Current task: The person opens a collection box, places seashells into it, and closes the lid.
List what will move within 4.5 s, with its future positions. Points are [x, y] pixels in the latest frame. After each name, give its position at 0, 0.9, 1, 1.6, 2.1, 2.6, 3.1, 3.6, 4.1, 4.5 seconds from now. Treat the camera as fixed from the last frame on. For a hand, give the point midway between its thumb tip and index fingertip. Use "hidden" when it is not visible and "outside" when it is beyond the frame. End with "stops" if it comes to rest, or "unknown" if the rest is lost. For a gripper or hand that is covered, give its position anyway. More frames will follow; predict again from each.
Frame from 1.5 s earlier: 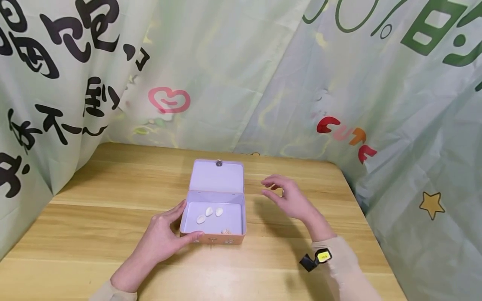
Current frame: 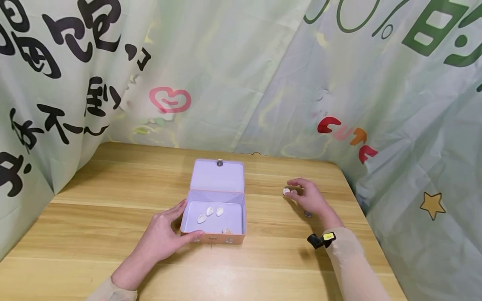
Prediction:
white seashell: [286, 191] [286, 192] [286, 192] [283, 177] [274, 177] [259, 183] [243, 190] [230, 197] [221, 204] [216, 208]
right hand: [293, 189] [288, 193] [288, 193] [286, 178] [275, 178] [259, 187] [243, 194] [230, 203] [221, 210] [216, 214]

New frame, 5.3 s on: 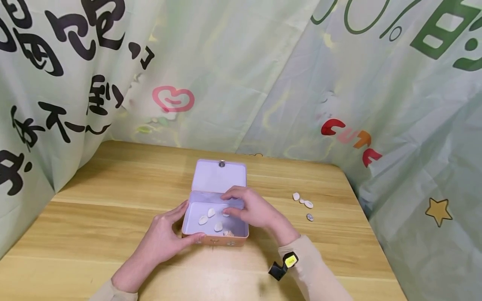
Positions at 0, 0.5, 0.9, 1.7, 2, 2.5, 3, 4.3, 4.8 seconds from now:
white seashell: [296, 196] [296, 196] [296, 196] [296, 196] [297, 196] [296, 196] [296, 194] [275, 184] [260, 190]
right hand: [228, 207] [255, 197] [275, 192] [300, 192] [302, 195] [301, 197] [300, 196] [279, 187] [263, 193]

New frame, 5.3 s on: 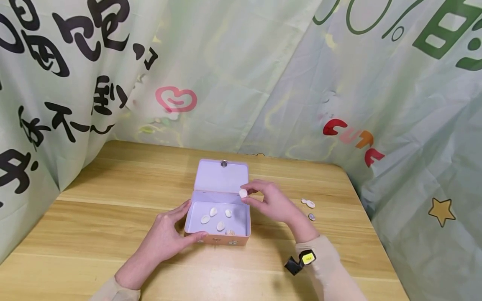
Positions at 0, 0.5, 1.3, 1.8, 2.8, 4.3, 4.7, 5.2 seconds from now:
white seashell: [243, 193] [226, 202] [219, 206] [223, 218] stops
oval white seashell: [310, 204] [310, 204] [310, 204] [310, 204] hidden [311, 204] [309, 201] [299, 191]
right hand: [247, 196] [229, 206] [223, 211] [233, 204] [286, 191] [314, 206] [312, 203] [302, 194]

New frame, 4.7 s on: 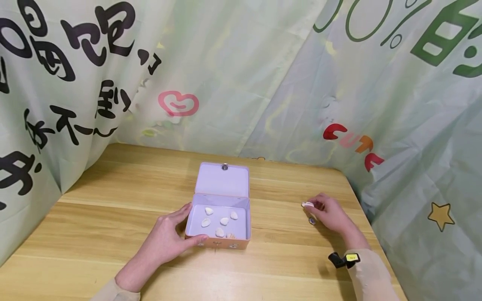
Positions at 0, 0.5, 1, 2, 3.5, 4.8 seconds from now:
oval white seashell: [309, 204] [299, 195] [286, 191] [248, 196] [214, 219] [227, 210]
right hand: [312, 207] [302, 197] [288, 193] [250, 199] [219, 213] [274, 200]

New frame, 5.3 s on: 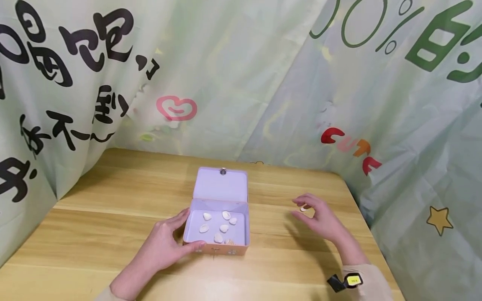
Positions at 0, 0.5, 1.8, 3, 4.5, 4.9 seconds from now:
gray spiral seashell: hidden hidden [311, 222] [279, 204] [222, 210] [213, 215]
right hand: [298, 210] [313, 218] [315, 221] [280, 208] [225, 214] [216, 219]

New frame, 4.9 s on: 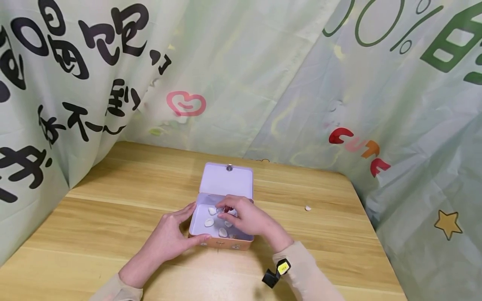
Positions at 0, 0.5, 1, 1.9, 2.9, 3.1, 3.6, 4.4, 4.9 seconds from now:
right hand: [222, 214] [217, 216] [218, 215] [260, 202] [305, 200] [308, 200] [309, 203] [312, 210] [307, 204]

